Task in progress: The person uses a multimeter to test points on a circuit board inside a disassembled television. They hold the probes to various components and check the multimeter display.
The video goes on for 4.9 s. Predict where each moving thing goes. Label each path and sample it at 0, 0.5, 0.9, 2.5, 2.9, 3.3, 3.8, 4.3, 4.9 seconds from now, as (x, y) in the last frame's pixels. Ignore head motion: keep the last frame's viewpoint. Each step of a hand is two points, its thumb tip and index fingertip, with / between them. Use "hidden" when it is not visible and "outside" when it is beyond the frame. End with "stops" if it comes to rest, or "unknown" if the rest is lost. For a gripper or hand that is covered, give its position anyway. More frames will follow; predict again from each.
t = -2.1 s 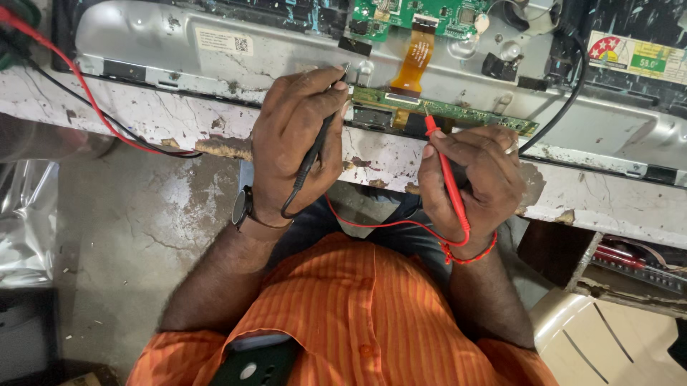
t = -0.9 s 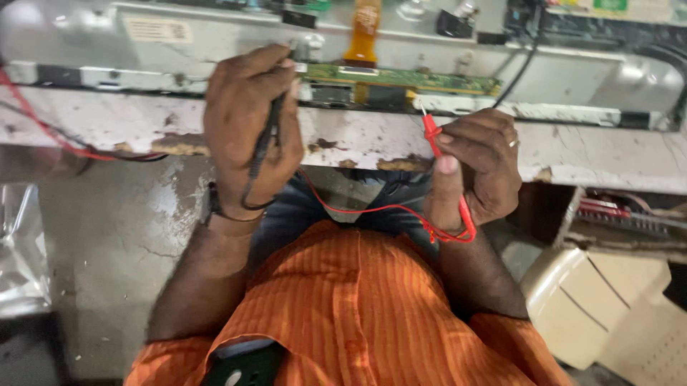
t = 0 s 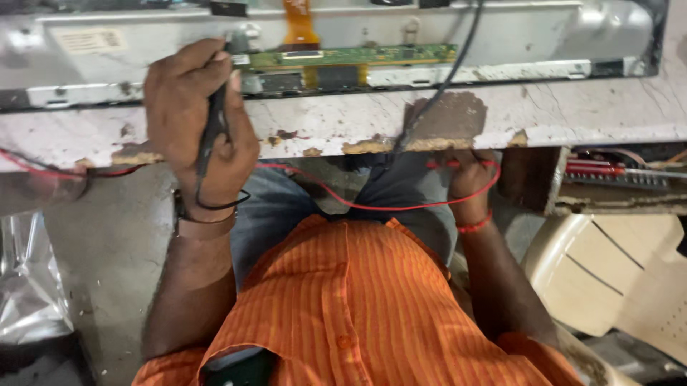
red multimeter probe: (453, 164) (419, 202) (414, 277) hidden hidden (440, 155) (451, 122) (386, 112) (354, 117)
black multimeter probe: (214, 120) (191, 140) outside outside outside outside (96, 78) (145, 104) (164, 119)
left hand: (235, 71)/(228, 65) (196, 93)/(177, 79) outside outside outside outside (113, 40)/(118, 33) (173, 44)/(158, 37) (185, 63)/(162, 47)
right hand: (453, 153)/(444, 158) (411, 187)/(405, 181) (368, 244)/(348, 224) unknown

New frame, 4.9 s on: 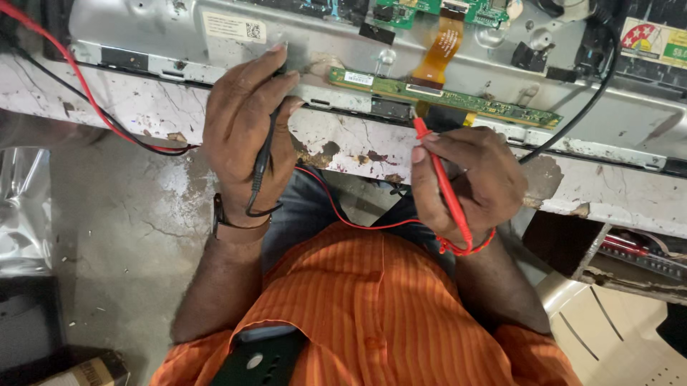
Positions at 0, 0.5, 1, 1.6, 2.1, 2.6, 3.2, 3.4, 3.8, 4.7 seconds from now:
red multimeter probe: (443, 180) (510, 180) (491, 174) stops
black multimeter probe: (267, 139) (269, 120) stops
right hand: (422, 145)/(435, 140) (492, 143)/(507, 141) (471, 137)/(485, 131) (471, 138)/(484, 132) (471, 136)/(481, 132) stops

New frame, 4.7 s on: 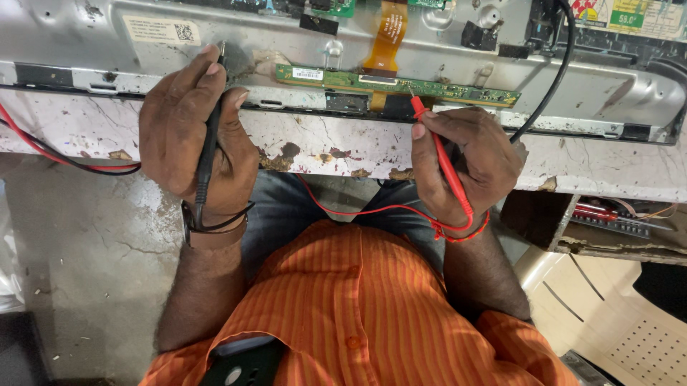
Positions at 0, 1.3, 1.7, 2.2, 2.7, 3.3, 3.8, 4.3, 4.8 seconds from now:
red multimeter probe: (443, 158) (431, 158) (429, 159) (429, 156) (428, 160) (448, 164) stops
right hand: (423, 121)/(431, 118) (406, 128)/(417, 121) (405, 129)/(415, 122) (404, 127)/(415, 118) (401, 130)/(412, 123) (431, 130)/(441, 126) stops

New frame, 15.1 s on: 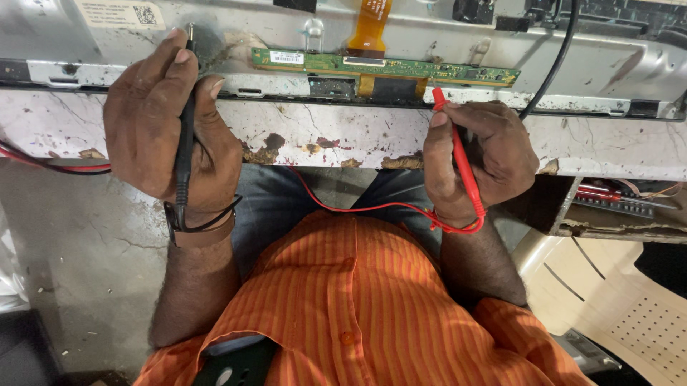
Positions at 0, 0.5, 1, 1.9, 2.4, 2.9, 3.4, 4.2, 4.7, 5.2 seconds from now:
red multimeter probe: (458, 152) (464, 152) (463, 153) (465, 154) (468, 152) (475, 149) (475, 150) (474, 152) (476, 154) (481, 147)
right hand: (445, 111)/(451, 112) (450, 110)/(458, 111) (450, 113)/(457, 113) (453, 110)/(459, 111) (454, 110)/(461, 111) (462, 107)/(470, 109) (463, 109)/(470, 111) (462, 111)/(469, 114) (463, 112)/(471, 118) (474, 104)/(478, 107)

